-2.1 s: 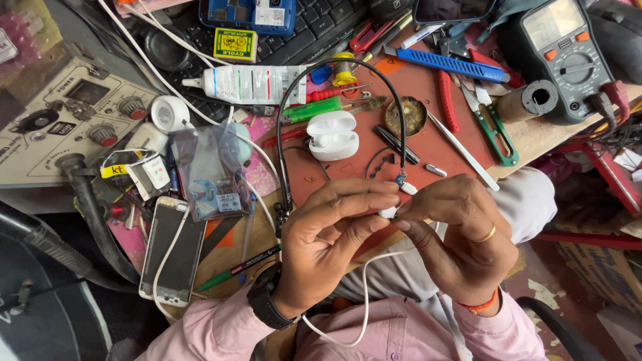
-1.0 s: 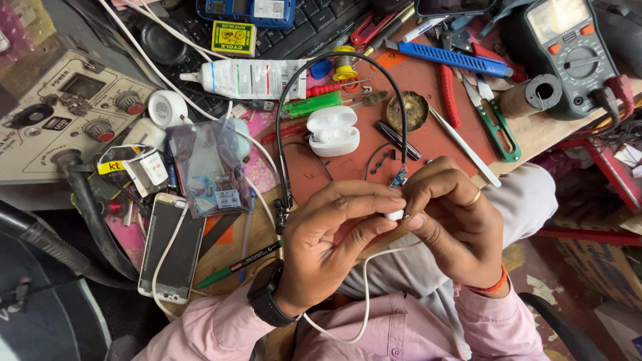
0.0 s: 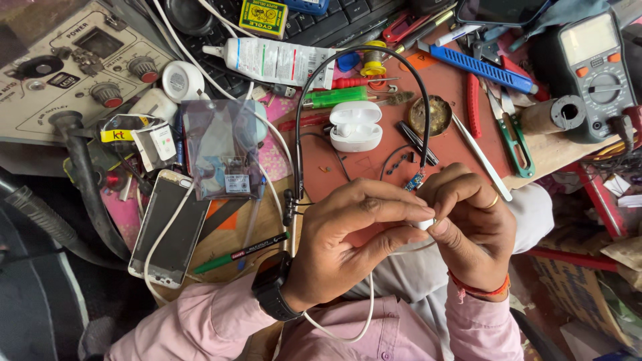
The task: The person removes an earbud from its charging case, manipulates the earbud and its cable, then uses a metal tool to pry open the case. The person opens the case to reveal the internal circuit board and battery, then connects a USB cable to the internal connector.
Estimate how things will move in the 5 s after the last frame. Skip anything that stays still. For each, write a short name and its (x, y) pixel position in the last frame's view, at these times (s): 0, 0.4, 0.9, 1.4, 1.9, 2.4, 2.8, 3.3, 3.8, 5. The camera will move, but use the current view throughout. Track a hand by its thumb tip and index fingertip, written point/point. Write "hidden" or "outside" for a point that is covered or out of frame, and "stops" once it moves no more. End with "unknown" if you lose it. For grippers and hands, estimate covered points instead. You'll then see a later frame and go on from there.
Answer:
white wireless earbud: (422, 224) (437, 228) (459, 222) (481, 247) (476, 239) (465, 231) (460, 226) (516, 212) (520, 241) (500, 271)
small silver earbud stem cover: (481, 175) (481, 175) (481, 175) (481, 175) (481, 175) (481, 175) (481, 175) (509, 175) (509, 238) (477, 253)
left hand: (419, 235)/(423, 210) (434, 241)/(439, 217) (449, 235)/(464, 212) (472, 260)/(490, 243) (469, 256)/(477, 226) (453, 247)/(454, 219) (443, 228)/(443, 222) (496, 227)/(505, 198) (501, 255)/(509, 226) (494, 285)/(506, 261)
right hand: (430, 224)/(438, 216) (442, 231)/(453, 223) (467, 232)/(479, 215) (492, 249)/(494, 237) (481, 253)/(503, 235) (472, 248)/(486, 218) (476, 242)/(474, 218) (547, 193)/(557, 174) (546, 247)/(573, 236) (510, 268)/(535, 264)

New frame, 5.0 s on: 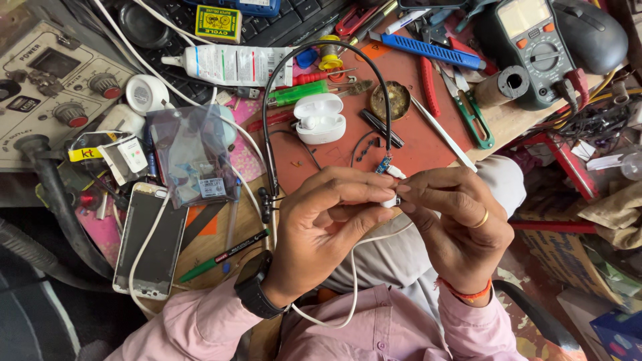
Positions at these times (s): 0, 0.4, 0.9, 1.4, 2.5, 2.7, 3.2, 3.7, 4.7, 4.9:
white wireless earbud: (390, 202) (390, 203) (407, 229) (400, 216) (400, 217) (399, 224) (403, 236) (400, 229) (437, 205) (442, 204)
small silver earbud stem cover: (398, 202) (403, 209) (413, 233) (404, 220) (402, 217) (407, 227) (412, 228) (413, 223) (435, 210) (439, 207)
left hand: (386, 212)/(387, 191) (380, 217)/(376, 175) (389, 240)/(387, 215) (384, 218)/(399, 198) (380, 209)/(401, 198) (394, 243)/(396, 202) (401, 255)/(400, 211) (402, 242)/(402, 210) (424, 211)/(431, 191) (429, 209)/(433, 193)
right hand: (403, 201)/(413, 192) (403, 217)/(430, 198) (411, 228)/(435, 211) (410, 234)/(426, 215) (401, 226)/(425, 206) (410, 223)/(428, 211) (412, 226)/(426, 217) (408, 222)/(424, 212) (437, 216)/(452, 192) (443, 213)/(454, 188)

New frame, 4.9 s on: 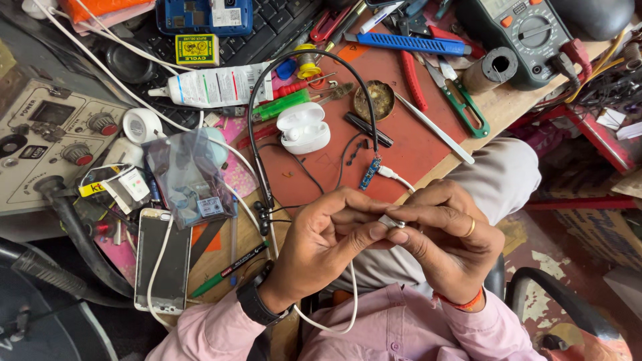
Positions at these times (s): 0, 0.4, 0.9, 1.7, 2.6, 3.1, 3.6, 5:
white wireless earbud: (391, 223) (386, 221) (389, 214) (378, 214) (370, 239) (359, 233) (364, 230) (407, 203)
small silver earbud stem cover: (395, 223) (391, 220) (385, 212) (374, 212) (366, 235) (355, 231) (360, 228) (404, 201)
left hand: (378, 229)/(385, 211) (373, 227)/(378, 212) (378, 219)/(385, 196) (367, 220)/(371, 196) (363, 246)/(367, 225) (352, 244)/(352, 220) (358, 238)/(361, 214) (397, 210)/(400, 189)
right hand: (393, 232)/(400, 207) (389, 231)/(395, 206) (425, 256)/(437, 230) outside unknown

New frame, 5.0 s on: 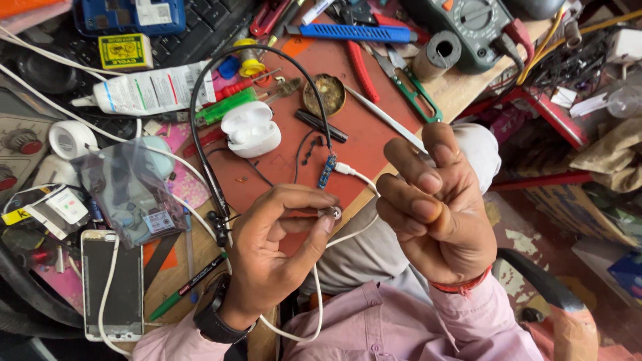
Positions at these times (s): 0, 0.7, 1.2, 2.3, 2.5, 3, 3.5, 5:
white wireless earbud: (334, 213) (339, 200) (328, 212) (303, 245) (317, 227) (349, 186) (323, 164) (311, 140)
small silver earbud stem cover: (331, 211) (335, 199) hidden hidden hidden (345, 182) (319, 161) hidden
thin metal pry tool: hidden hidden hidden hidden hidden (397, 151) (368, 151) (323, 142)
left hand: (325, 220)/(326, 200) (334, 209)/(332, 187) (319, 223)/(323, 202) (301, 255)/(299, 235) (307, 254)/(300, 227) (348, 190)/(349, 169) (321, 169)/(325, 149) (310, 146)/(312, 129)
right hand: (448, 220)/(450, 171) (413, 156)/(404, 119) (378, 161)/(422, 118) unknown

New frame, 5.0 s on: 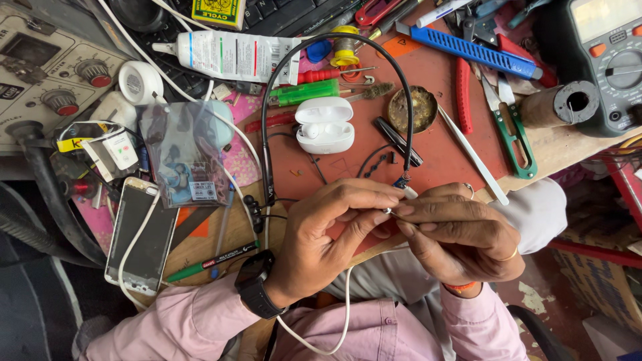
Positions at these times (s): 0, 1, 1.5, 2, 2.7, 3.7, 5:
white wireless earbud: (386, 211) (387, 211) (386, 213) (386, 217) (389, 220) (390, 205) (269, 154)
thin metal pry tool: (395, 212) (396, 212) (395, 215) (395, 218) (397, 222) (399, 219) (458, 186)
left hand: (383, 215)/(392, 201) (382, 215)/(392, 203) (381, 217)/(391, 205) (381, 220)/(391, 208) (383, 224)/(394, 211) (382, 222)/(388, 209) (255, 145)/(291, 138)
right hand: (412, 224)/(436, 224) (410, 222)/(434, 223) (408, 224)/(430, 227) (407, 225)/(430, 230) (408, 233)/(439, 238) (409, 225)/(441, 232) (480, 175)/(491, 169)

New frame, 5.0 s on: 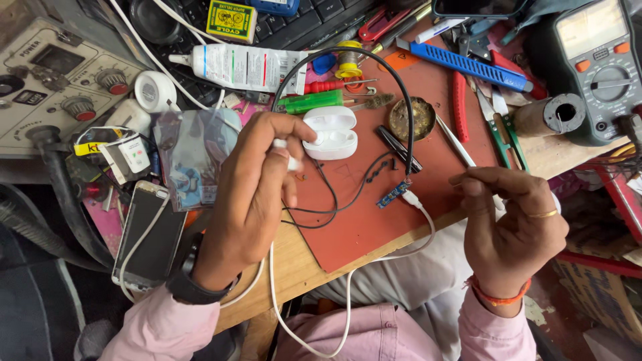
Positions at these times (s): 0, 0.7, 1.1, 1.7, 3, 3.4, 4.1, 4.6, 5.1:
white wireless earbud: (286, 155) (295, 169) (300, 177) (297, 186) (280, 243) (260, 270) hidden hidden hidden
white earbud charging case: (330, 133) (341, 150) (364, 162) (369, 170) (355, 201) (347, 220) (334, 207) (304, 207) (290, 211)
thin metal pry tool: (456, 188) (450, 197) (441, 186) hidden hidden hidden hidden hidden hidden
left hand: (274, 148)/(305, 142) (348, 170)/(327, 126) (352, 178)/(356, 151) (355, 189)/(358, 152) (343, 239)/(329, 178) (327, 269)/(311, 203) (320, 248)/(303, 204) (283, 248)/(260, 225) (263, 249)/(236, 227)
right hand: (477, 177)/(486, 172) (471, 191)/(479, 193) (460, 179)/(475, 177) (456, 162)/(456, 159) (434, 190)/(439, 191) (423, 212)/(434, 203) (448, 196)/(454, 194) unknown

